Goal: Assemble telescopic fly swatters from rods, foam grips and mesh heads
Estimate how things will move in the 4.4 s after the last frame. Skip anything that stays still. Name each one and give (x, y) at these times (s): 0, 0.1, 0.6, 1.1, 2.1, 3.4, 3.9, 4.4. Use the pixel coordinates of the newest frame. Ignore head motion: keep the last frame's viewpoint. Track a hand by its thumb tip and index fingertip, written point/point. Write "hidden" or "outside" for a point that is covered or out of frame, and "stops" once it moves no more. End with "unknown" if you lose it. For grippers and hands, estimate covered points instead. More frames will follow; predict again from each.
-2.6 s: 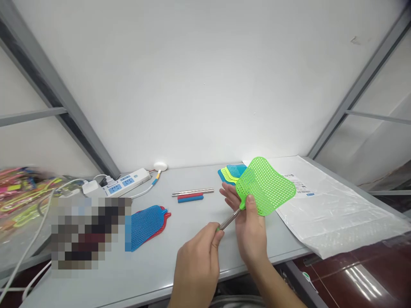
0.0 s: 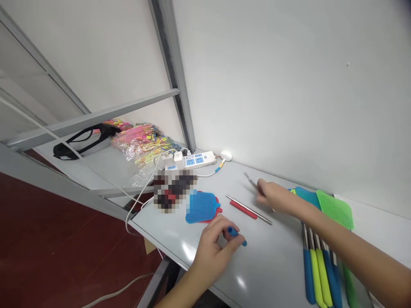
blue foam grip: (237, 236) (232, 232) (247, 239) (249, 246) hidden hidden hidden hidden
steel telescopic rod: (258, 190) (269, 189) (287, 230) (273, 251) (183, 230) (224, 282) outside outside
blue mesh swatter head: (202, 206) (202, 206) (202, 206) (202, 206) (196, 208) outside outside (347, 304)
left hand: (241, 236)/(238, 236) (237, 232)/(240, 237) (246, 246)/(249, 251) (249, 253)/(255, 256) (178, 252)/(190, 251) outside outside outside
right hand: (260, 196)/(262, 196) (265, 192)/(264, 194) (266, 240)/(272, 244) (281, 227)/(270, 223) (190, 232)/(195, 201) outside/(308, 272) outside outside/(366, 304)

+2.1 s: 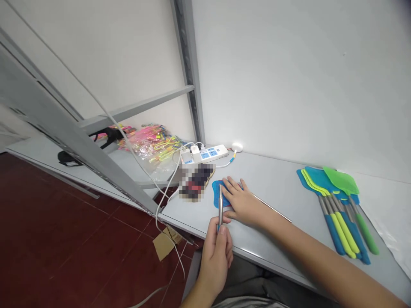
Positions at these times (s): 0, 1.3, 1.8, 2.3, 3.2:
steel telescopic rod: (220, 208) (284, 238) (314, 264) (315, 265) (314, 268)
blue mesh swatter head: (222, 192) (348, 237) (384, 219) (374, 216) (372, 231)
left hand: (224, 224)/(230, 225) (276, 259)/(286, 278) (295, 281)/(294, 296) (299, 283)/(293, 297) (286, 269)/(274, 284)
right hand: (221, 215)/(220, 186) (364, 228)/(348, 208) outside/(409, 223) outside/(399, 216) (340, 237)/(322, 247)

